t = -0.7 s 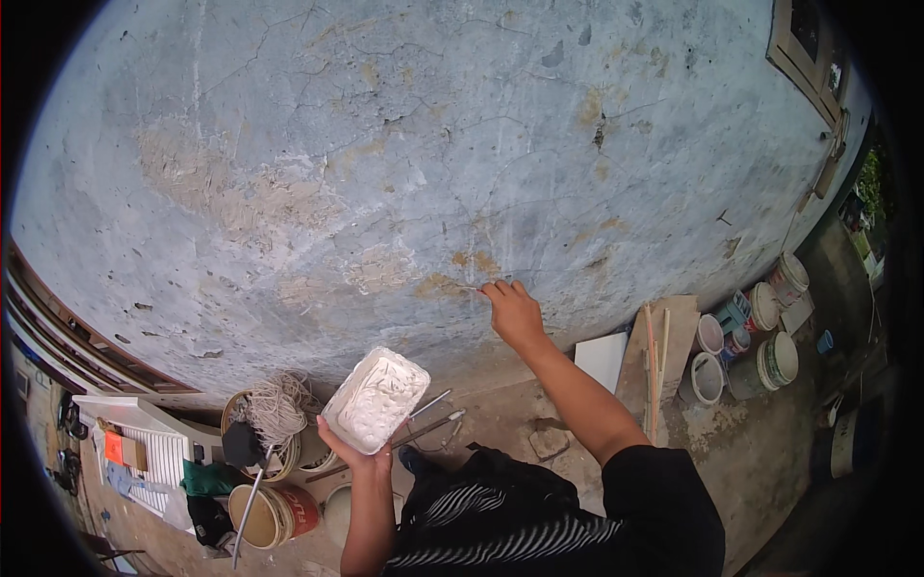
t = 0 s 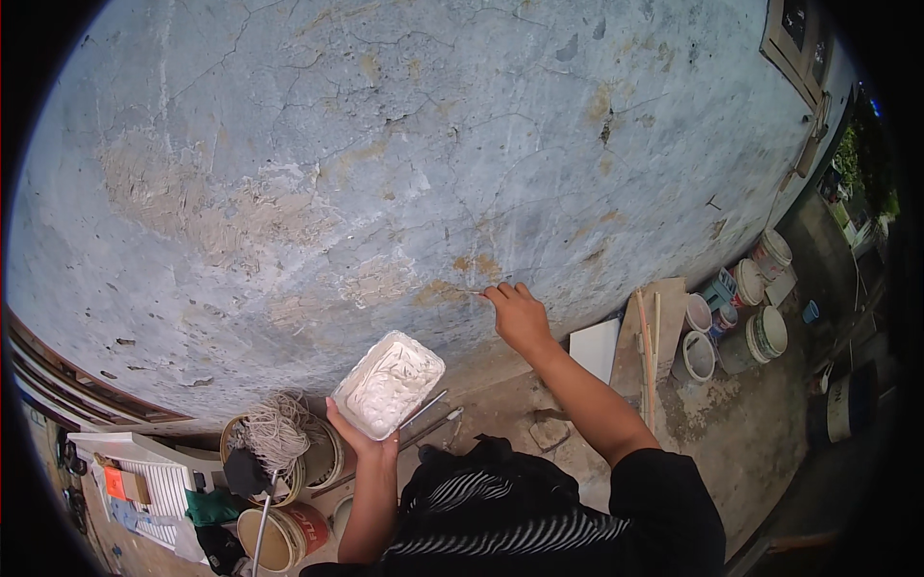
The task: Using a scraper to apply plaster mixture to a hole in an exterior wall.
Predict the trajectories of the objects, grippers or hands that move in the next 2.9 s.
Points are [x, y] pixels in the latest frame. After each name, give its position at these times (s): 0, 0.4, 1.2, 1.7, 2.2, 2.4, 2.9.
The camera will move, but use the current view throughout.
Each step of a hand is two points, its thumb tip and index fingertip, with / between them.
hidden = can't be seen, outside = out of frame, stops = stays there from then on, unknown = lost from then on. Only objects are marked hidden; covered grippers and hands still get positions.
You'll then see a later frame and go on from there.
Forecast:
white plastic tub of plaster: [388, 385] [390, 359] [376, 368] [372, 364] [372, 366] [370, 368] [364, 372]
small plaster-stained scraper: [474, 291] [466, 295] [471, 301] [487, 309] [491, 318] [490, 314] [484, 297]
left hand: [326, 400]/[361, 371] [327, 359]/[366, 343] [315, 366]/[353, 349] stops
right hand: [501, 306]/[489, 295] [484, 304]/[479, 299] [491, 309]/[483, 301] [504, 320]/[503, 308] [507, 327]/[506, 314] [506, 322]/[504, 310] [505, 307]/[493, 298]

